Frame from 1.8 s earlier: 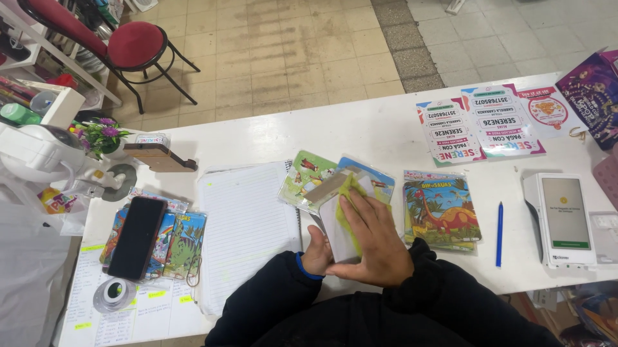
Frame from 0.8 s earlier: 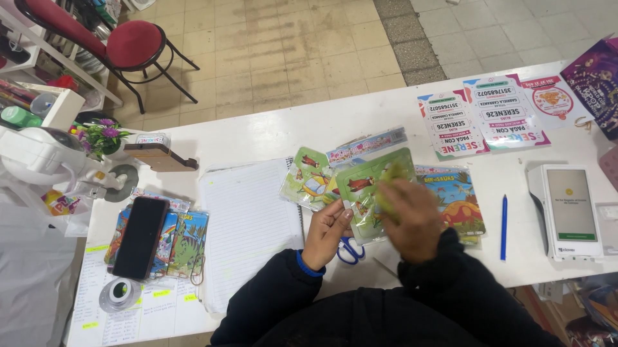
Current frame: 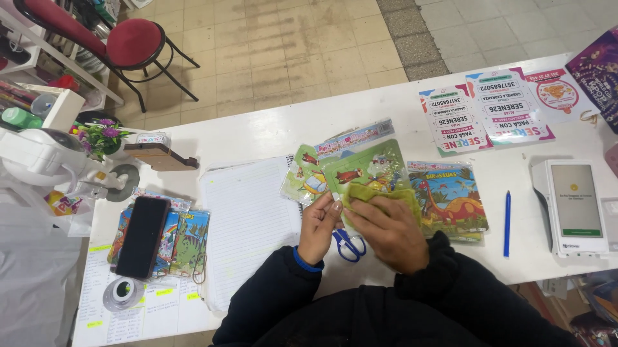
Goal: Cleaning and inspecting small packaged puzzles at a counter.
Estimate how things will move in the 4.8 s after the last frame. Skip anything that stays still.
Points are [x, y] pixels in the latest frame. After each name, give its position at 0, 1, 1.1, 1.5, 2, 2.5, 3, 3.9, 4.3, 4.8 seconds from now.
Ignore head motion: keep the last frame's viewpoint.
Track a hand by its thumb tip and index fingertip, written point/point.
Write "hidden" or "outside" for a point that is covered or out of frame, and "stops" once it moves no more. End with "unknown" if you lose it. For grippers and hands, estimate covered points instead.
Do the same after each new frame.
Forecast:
green cleaning cloth: [382, 204] [413, 171] [416, 170] [401, 201] [513, 228] [439, 231] [422, 220] [389, 198] [395, 199] [392, 205]
green helicopter puzzle pack: [367, 181] [394, 212] [393, 213] [386, 176] [450, 195] [474, 205] stops
blue airplane puzzle pack: [368, 179] [368, 179] [368, 179] [368, 179] [368, 179] [368, 179] [370, 190] [373, 175] [395, 187] [387, 188]
left hand: [339, 204]/[343, 187] [363, 222]/[373, 212] [363, 222]/[372, 204] [349, 192]/[357, 177] [423, 200]/[427, 191] [398, 214]/[395, 190] [359, 210]/[328, 167] [339, 188]/[347, 172] [355, 200]/[363, 182] [342, 193]/[355, 181]
right hand: [365, 227]/[348, 211] [405, 189]/[403, 167] [407, 189]/[409, 165] [395, 228]/[388, 210] [501, 227]/[519, 207] [437, 240]/[435, 215] [417, 227]/[417, 205] [375, 225]/[363, 205] [378, 220]/[363, 200] [370, 233]/[352, 211]

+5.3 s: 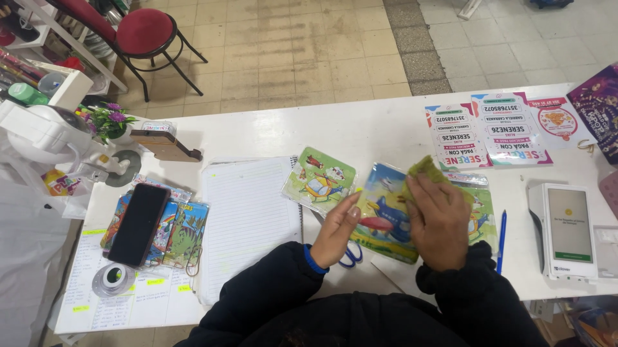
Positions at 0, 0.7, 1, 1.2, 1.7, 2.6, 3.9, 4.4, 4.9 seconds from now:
green cleaning cloth: [427, 178] [406, 200] [414, 203] [404, 203] [391, 185] [376, 251] [427, 205] [401, 219] [522, 268]
blue airplane puzzle pack: [389, 212] [367, 189] [385, 198] [382, 203] [370, 200] [376, 191] [391, 192] [392, 172] [452, 198]
left hand: [358, 208]/[369, 194] [337, 197]/[332, 174] [367, 248]/[366, 198] [363, 231]/[373, 201] [355, 215]/[367, 204] [352, 216]/[373, 191] [363, 221]/[371, 202] [363, 208]/[372, 187] [431, 223]/[437, 209]
right hand: [406, 205]/[407, 179] [400, 220]/[388, 204] [417, 221]/[400, 204] [398, 222]/[387, 207] [368, 214]/[376, 185] [393, 205]/[391, 185] [424, 197]/[432, 171] [395, 246]/[384, 227] [541, 268]/[549, 237]

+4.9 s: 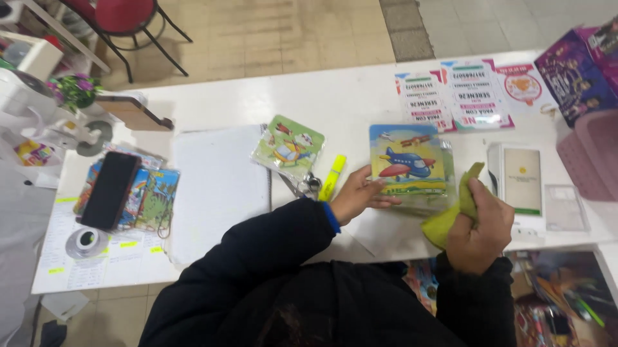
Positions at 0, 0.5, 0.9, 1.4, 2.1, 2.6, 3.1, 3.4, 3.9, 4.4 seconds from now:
green cleaning cloth: [454, 212] [447, 232] [352, 204] [323, 181] [312, 151] [324, 151] [307, 166] [332, 152] [344, 174] [295, 172]
blue airplane puzzle pack: [407, 160] [416, 177] stops
green helicopter puzzle pack: [288, 147] [288, 147] [292, 152] [294, 152] [329, 150] [329, 166] [325, 163] [323, 166] [307, 151] [299, 172]
left hand: [382, 181]/[390, 168] [387, 206]/[382, 178] [288, 168]/[270, 148] [284, 169]/[245, 137] [295, 161]/[304, 145] [297, 167]/[307, 152] [288, 169]/[298, 151] [287, 169]/[300, 152] [268, 159]/[273, 140] [247, 166]/[302, 156]
right hand: [470, 212]/[475, 182] [464, 230]/[459, 202] [369, 214]/[351, 190] [339, 192]/[319, 170] [313, 170]/[315, 142] [327, 170]/[321, 145] [301, 187]/[291, 167] [328, 158]/[331, 134] [344, 169]/[346, 142] [291, 200]/[281, 176]

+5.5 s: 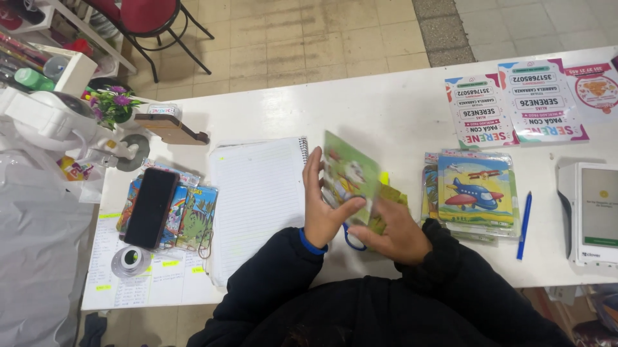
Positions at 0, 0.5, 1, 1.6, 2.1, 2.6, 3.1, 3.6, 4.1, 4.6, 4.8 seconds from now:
green cleaning cloth: [386, 204] [390, 225] stops
green helicopter puzzle pack: [477, 229] [477, 229] [477, 229] [477, 229] [477, 229] [477, 229] [477, 229] [477, 229] [471, 187] stops
blue airplane puzzle pack: [475, 191] [475, 191] [472, 182] [459, 179] [442, 181] [407, 175] [384, 177] [383, 179] [384, 184] [386, 181] [385, 178]
green helicopter puzzle pack: [349, 178] [372, 176] [376, 185] [372, 182] [370, 183] [363, 183] [348, 154] [348, 152] [355, 152] hidden hidden
left hand: [362, 200]/[316, 151] [346, 187]/[356, 180] [357, 192]/[364, 184] [358, 188]/[362, 179] [357, 189]/[363, 181] [358, 184]/[370, 178] [359, 184]/[368, 179] [373, 192]/[376, 184] [375, 194]/[378, 188] [373, 190]/[376, 185] [371, 189]/[375, 183]
right hand: [355, 235]/[356, 199] [407, 190]/[402, 169] [423, 225]/[455, 182] [417, 218]/[433, 188] [406, 215]/[455, 167] [383, 218]/[426, 162] [404, 192]/[425, 166] [424, 202]/[466, 171] [424, 213]/[463, 181] [422, 215]/[471, 176] [435, 209]/[494, 170]

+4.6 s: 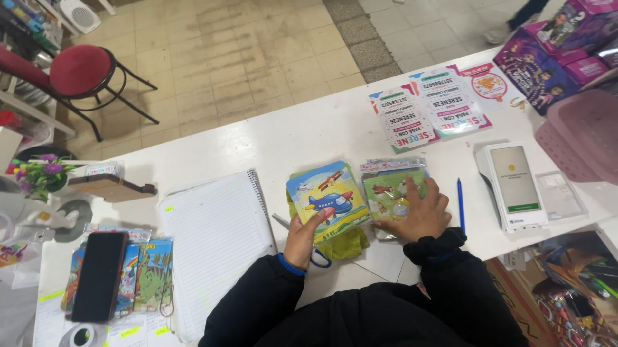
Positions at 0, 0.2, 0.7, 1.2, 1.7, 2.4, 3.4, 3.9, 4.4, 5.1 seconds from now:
green helicopter puzzle pack: [396, 196] [396, 196] [408, 192] [403, 192] [368, 198] [324, 201] [314, 199] [314, 200] [298, 200] hidden
blue airplane puzzle pack: [328, 201] [326, 199] [325, 194] [324, 198] [322, 209] [293, 206] [284, 203] [287, 201] hidden hidden
dinosaur puzzle pack: hidden hidden hidden hidden hidden [399, 188] [394, 180] [399, 177] [345, 194] [321, 203]
left hand: [324, 210]/[328, 204] [322, 209]/[326, 203] [318, 207]/[324, 196] [312, 208]/[318, 200] [320, 213]/[332, 211] [324, 219]/[323, 222] [305, 208]/[313, 204] [308, 208]/[317, 205] [307, 209]/[322, 210] [315, 216]/[318, 208]
right hand: [376, 224]/[410, 179] [385, 217]/[427, 171] [433, 184]/[441, 172] [430, 185]/[443, 181] [407, 188]/[409, 185] [368, 204]/[370, 191] [370, 211]/[403, 175] [395, 201]/[397, 187] [341, 227]/[330, 213] [351, 218]/[361, 189]

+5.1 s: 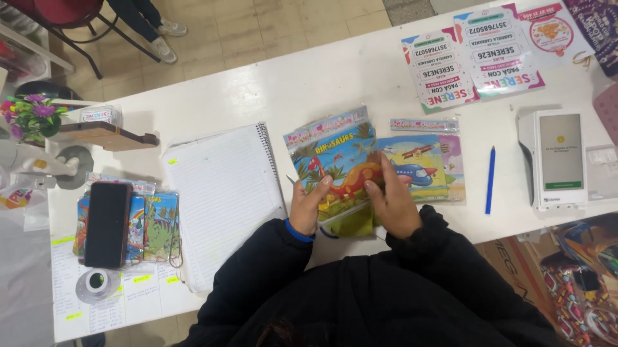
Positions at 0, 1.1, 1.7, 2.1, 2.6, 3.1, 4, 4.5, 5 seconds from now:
green cleaning cloth: [351, 222] [351, 222] [351, 222] [351, 222] [372, 202] [342, 180] [367, 155] [404, 175] [450, 158]
dinosaur puzzle pack: [336, 166] [332, 160] [329, 160] [274, 141] [262, 142] [303, 149] [323, 164] [304, 147] [305, 146]
blue airplane puzzle pack: [413, 166] [412, 176] [401, 181] [317, 167] [306, 164] [341, 164] [351, 209] [343, 208] [359, 187]
left hand: [328, 179]/[332, 170] [338, 183]/[338, 170] [341, 183]/[346, 171] [324, 179]/[316, 154] [307, 172]/[302, 152] [333, 188]/[343, 177] [355, 203]/[365, 188] [334, 182]/[345, 175] [323, 176]/[309, 161]
right hand: [368, 184]/[382, 152] [396, 188]/[450, 138] [428, 156]/[435, 134] [383, 177]/[383, 158] [378, 202]/[385, 184] [336, 210]/[337, 170] [368, 171]/[361, 148] [410, 185]/[400, 166] [445, 166]/[451, 147]

